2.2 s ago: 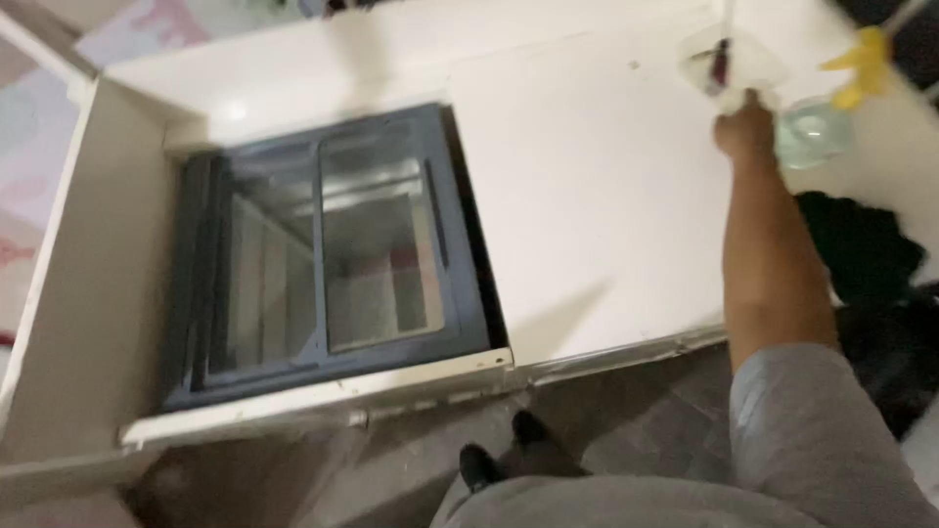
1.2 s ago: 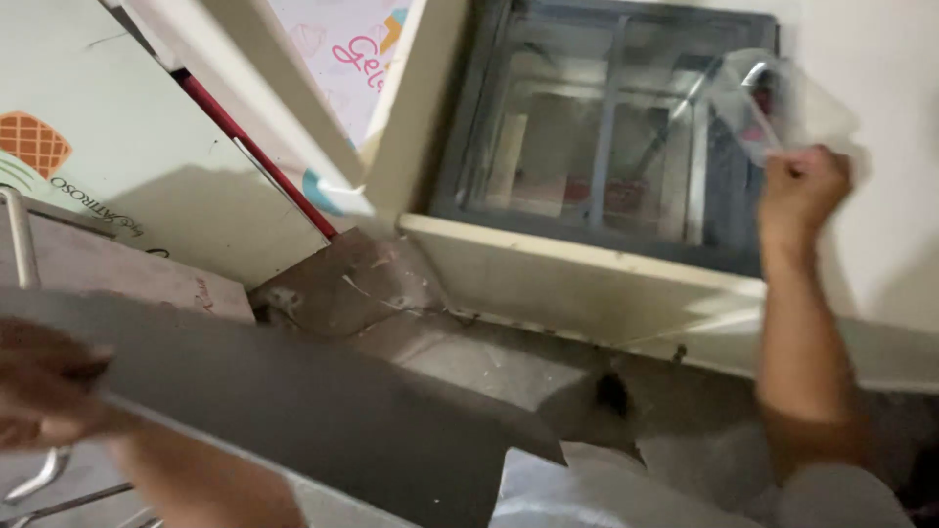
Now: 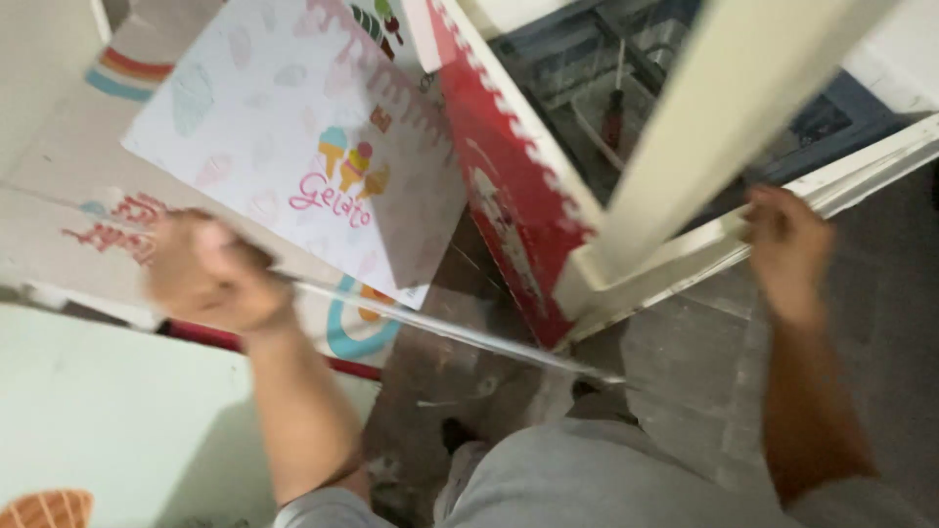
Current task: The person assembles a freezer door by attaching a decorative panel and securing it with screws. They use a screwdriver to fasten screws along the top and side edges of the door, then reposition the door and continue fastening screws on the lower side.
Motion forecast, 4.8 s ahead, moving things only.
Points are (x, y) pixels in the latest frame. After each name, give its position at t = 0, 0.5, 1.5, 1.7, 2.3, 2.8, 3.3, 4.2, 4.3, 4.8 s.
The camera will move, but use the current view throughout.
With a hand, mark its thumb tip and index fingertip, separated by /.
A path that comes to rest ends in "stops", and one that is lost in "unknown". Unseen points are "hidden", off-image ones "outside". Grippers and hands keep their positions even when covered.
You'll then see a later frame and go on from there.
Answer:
notched gelato panel with dark back: (352, 298) (532, 374) (515, 288) (518, 265) (555, 316) (530, 319) (527, 288) (561, 320) (566, 321) (561, 328)
left hand: (203, 230)/(233, 275) (513, 184)/(517, 241) (651, 325)/(572, 323) (626, 297)/(556, 299) (615, 330)/(567, 300) (563, 302)/(574, 294) (579, 300)/(584, 283) (559, 292)/(552, 272) (559, 296)/(555, 276) (564, 297)/(559, 282)
right hand: (760, 200)/(754, 193) (889, 525)/outside unknown

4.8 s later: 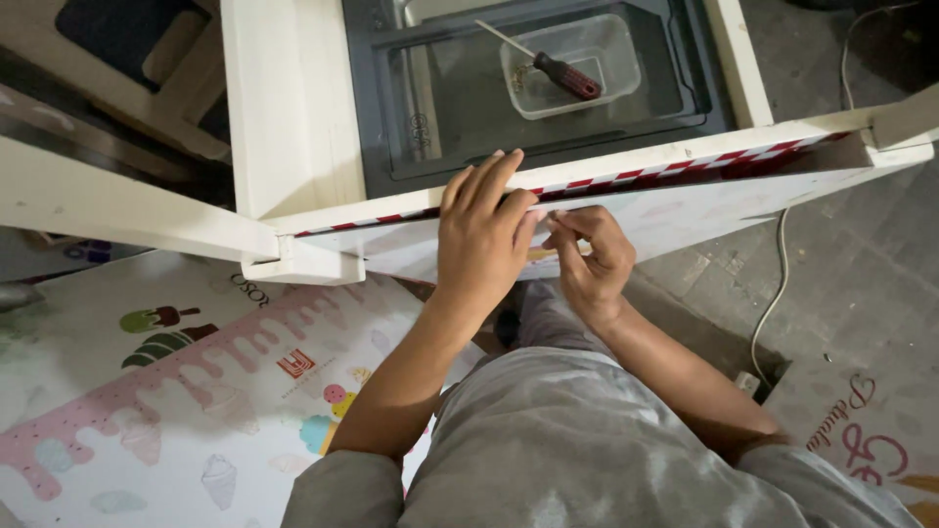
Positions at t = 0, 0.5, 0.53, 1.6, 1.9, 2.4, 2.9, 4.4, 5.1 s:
red and black screwdriver: (540, 60) (540, 60) (540, 60) (540, 60) (540, 60) (540, 60) (540, 60) (706, 192) (595, 251)
notched gelato panel with dark back: (565, 227) (564, 207) (564, 206) (546, 185) (549, 192) (551, 183) (566, 168) (554, 223) (557, 189)
small metal screw: (553, 216) (553, 209) (554, 208) hidden hidden hidden hidden hidden (562, 159)
left hand: (543, 209)/(530, 205) (541, 199)/(529, 198) (542, 198)/(530, 196) (523, 175)/(519, 164) (520, 176)/(521, 164) (530, 172)/(526, 155) (533, 150)/(543, 97) (551, 185)/(532, 140) (547, 164)/(552, 115)
right hand: (551, 222)/(557, 217) (550, 215)/(560, 209) (551, 214)/(560, 208) (563, 194)/(600, 143) (571, 201)/(599, 150) (564, 191)/(598, 137) (575, 188)/(589, 132) (717, 224)/(669, 195) (602, 268)/(584, 291)

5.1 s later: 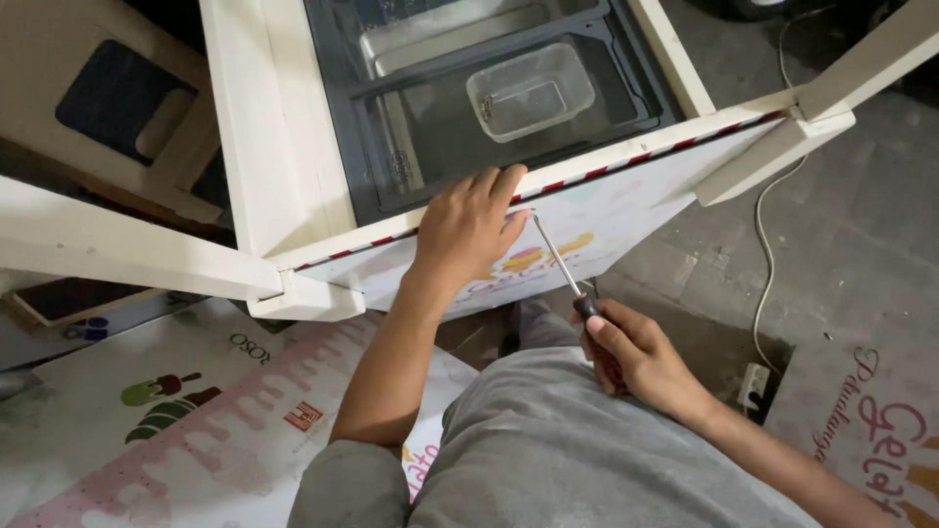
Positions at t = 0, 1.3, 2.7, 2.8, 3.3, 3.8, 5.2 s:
red and black screwdriver: (582, 302) (576, 298) (570, 299) (571, 296) (570, 304) (570, 311) (562, 302)
left hand: (521, 221)/(517, 176) (521, 212)/(511, 169) (517, 213)/(508, 166) (519, 210)/(509, 162) (529, 271)/(543, 254) (558, 263)/(554, 272) (555, 246)/(549, 261)
right hand: (593, 316)/(580, 342) (586, 313)/(574, 332) (591, 293)/(565, 314) (595, 287)/(565, 315) (589, 296)/(574, 323) (576, 322)/(564, 332) (583, 293)/(553, 313)

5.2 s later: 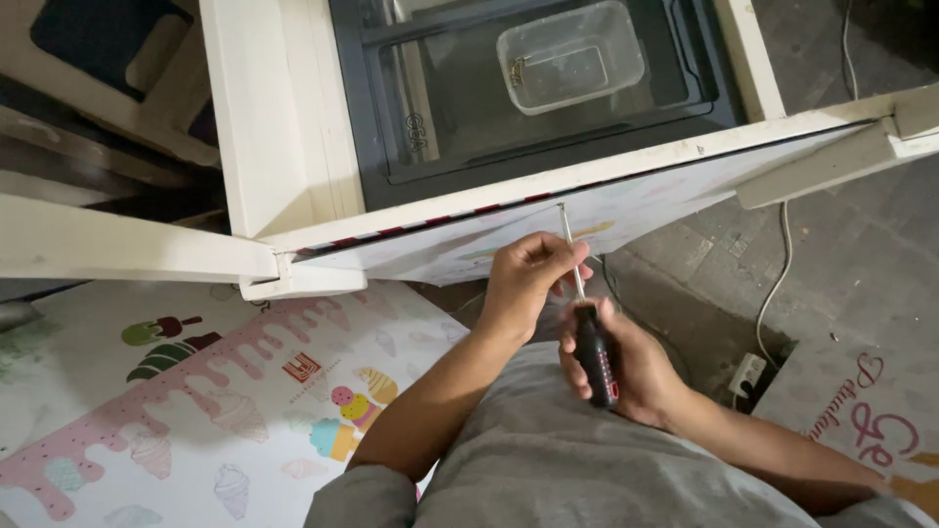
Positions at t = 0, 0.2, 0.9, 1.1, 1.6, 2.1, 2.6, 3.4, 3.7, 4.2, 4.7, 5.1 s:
red and black screwdriver: (584, 308) (590, 312) (587, 330) (591, 337) (590, 330) (592, 336) (602, 328) (611, 341) (616, 351) (774, 400) (796, 384) (832, 393)
small metal screw: (562, 207) (565, 212) (564, 224) (567, 226) (564, 221) (569, 225) (569, 228) (590, 242) (620, 248) (593, 203) stops
left hand: (588, 253)/(578, 266) (585, 259)/(574, 250) (547, 230)/(532, 190) (551, 228)/(534, 195) (545, 226)/(529, 194) (546, 226)/(529, 199) (546, 231)/(533, 199) (582, 295)/(594, 277) (586, 275)/(599, 275) (668, 334)/(691, 308) (502, 77)/(494, 78) (458, 82)/(449, 81)
right hand: (609, 304)/(573, 319) (598, 313)/(581, 330) (601, 323)/(574, 333) (611, 332)/(589, 351) (611, 327)/(581, 340) (611, 323)/(584, 333) (619, 311)/(585, 309) (614, 322)/(597, 322) (654, 342)/(596, 344) (764, 439)/(761, 421) (766, 397)/(772, 404) (804, 395)/(798, 399)

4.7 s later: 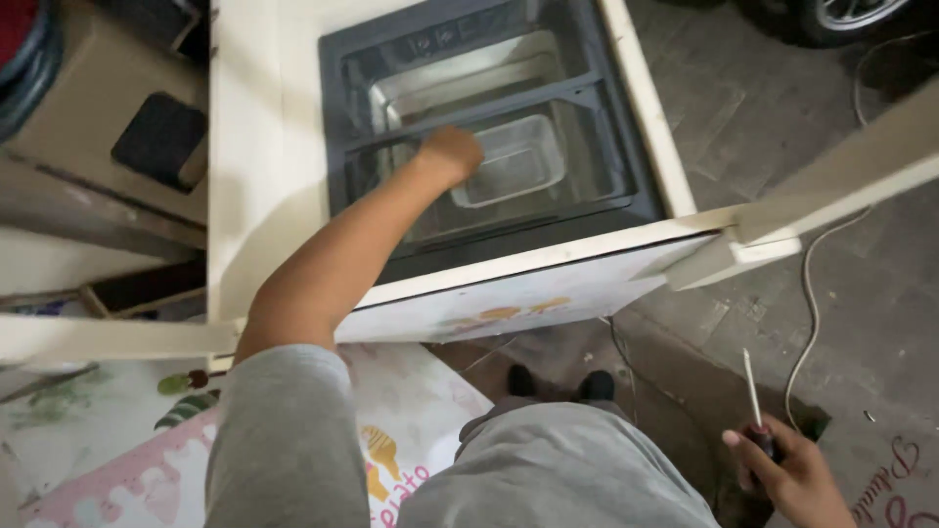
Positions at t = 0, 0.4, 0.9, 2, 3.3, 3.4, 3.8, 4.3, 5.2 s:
red and black screwdriver: (760, 430) (795, 439) (766, 444) (681, 424) (664, 398) (665, 397) (666, 396) (665, 397) (655, 386)
small metal screw: hidden hidden hidden (607, 320) (626, 289) (628, 289) (627, 290) (640, 294) (617, 294)
left hand: (461, 160)/(456, 161) (427, 167)/(421, 167) (431, 217)/(436, 211) (592, 316)/(606, 307) (615, 298)/(636, 294) (616, 297)/(637, 294) (615, 297)/(635, 296) (597, 346)/(603, 320) (589, 327)/(582, 273)
right hand: (731, 443)/(739, 451) (766, 440)/(763, 445) (739, 446)/(742, 460) (674, 460)/(671, 405) (657, 442)/(676, 386) (659, 441)/(677, 386) (659, 440)/(676, 386) (653, 438)/(673, 383) (649, 429)/(663, 377)

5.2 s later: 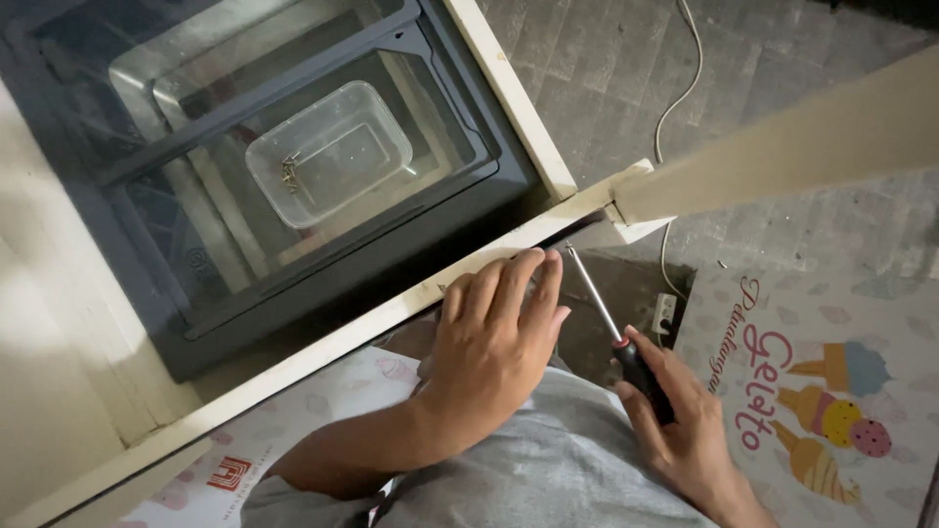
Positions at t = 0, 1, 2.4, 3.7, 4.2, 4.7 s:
red and black screwdriver: (622, 345) (643, 349) (627, 317) (615, 314) (610, 312) (621, 306)
small metal screw: (568, 248) (596, 257) (571, 220) (562, 216) (564, 211) (573, 206)
left hand: (561, 310)/(553, 251) (569, 297)/(559, 247) (582, 239)/(596, 239) (601, 273)/(604, 273) (603, 262)/(584, 273) (601, 253)/(589, 263)
right hand: (623, 392)/(629, 334) (658, 393)/(656, 356) (669, 366)/(647, 325) (634, 372)/(653, 351) (650, 360)/(624, 343) (664, 337)/(611, 347)

